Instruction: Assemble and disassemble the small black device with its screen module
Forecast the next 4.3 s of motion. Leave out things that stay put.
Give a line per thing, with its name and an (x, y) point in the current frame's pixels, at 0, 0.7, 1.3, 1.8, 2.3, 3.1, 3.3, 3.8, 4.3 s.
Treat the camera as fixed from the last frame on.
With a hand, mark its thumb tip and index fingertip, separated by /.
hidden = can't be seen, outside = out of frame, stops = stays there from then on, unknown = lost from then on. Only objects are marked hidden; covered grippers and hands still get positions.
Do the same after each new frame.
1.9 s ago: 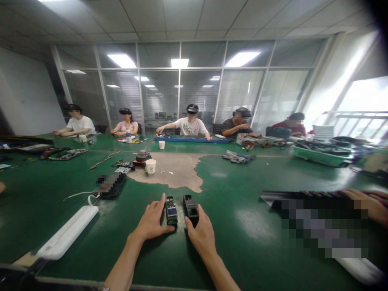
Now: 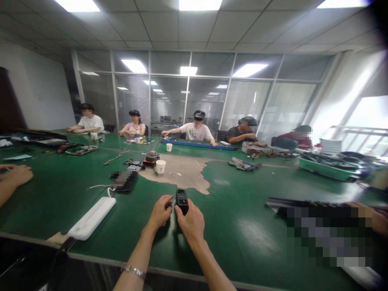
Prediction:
small black device casing: (182, 201) (182, 207) (183, 205) (202, 202) (201, 207) (202, 205) (191, 199) (184, 202) (183, 206)
left hand: (170, 208)/(176, 197) (173, 206)/(177, 205) (174, 205)/(174, 209) stops
right hand: (181, 207)/(186, 202) (180, 212)/(187, 202) (181, 210)/(184, 202) (201, 207)/(205, 199) (201, 212)/(205, 204) (201, 210)/(203, 204) (191, 206)/(193, 201) (181, 208)/(185, 205) (179, 213)/(191, 201)

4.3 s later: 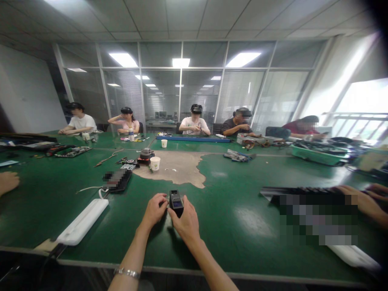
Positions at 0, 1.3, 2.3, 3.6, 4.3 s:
small black device casing: (176, 202) (195, 202) (195, 202) (176, 203) (180, 192)
left hand: (167, 202)/(169, 205) (167, 201)/(168, 206) (168, 201)/(169, 205) (166, 202)/(168, 192) (167, 202)/(170, 197)
right hand: (173, 210)/(185, 197) (194, 207)/(198, 199) (194, 209)/(202, 200) (174, 210)/(180, 203) (180, 199)/(181, 191)

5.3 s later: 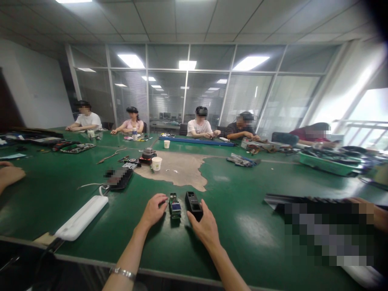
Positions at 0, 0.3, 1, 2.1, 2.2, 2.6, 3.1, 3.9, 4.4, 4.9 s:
small black device casing: (193, 205) (194, 205) (178, 199) (175, 205) (175, 205) (177, 194) (193, 201) (191, 202) (191, 202) (181, 195)
left hand: (166, 203)/(170, 199) (165, 202)/(169, 197) (164, 201)/(168, 198) (165, 202)/(167, 204) (165, 202)/(167, 205) (164, 201)/(166, 204) (165, 201)/(167, 204) (164, 201)/(166, 206) (164, 201)/(165, 205) (163, 200)/(165, 203)
right hand: (190, 212)/(203, 200) (192, 212)/(199, 202) (176, 203)/(181, 195) (173, 212)/(179, 201) (173, 211)/(177, 201) (177, 202)/(182, 191) (192, 207)/(197, 198) (192, 207)/(201, 198) (190, 208)/(195, 201) (181, 201)/(184, 194)

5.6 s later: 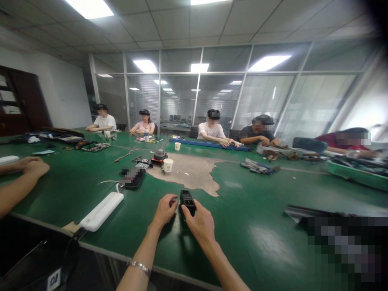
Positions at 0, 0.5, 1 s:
right hand: (187, 206)/(191, 201) (183, 214)/(198, 199) (185, 212)/(191, 203)

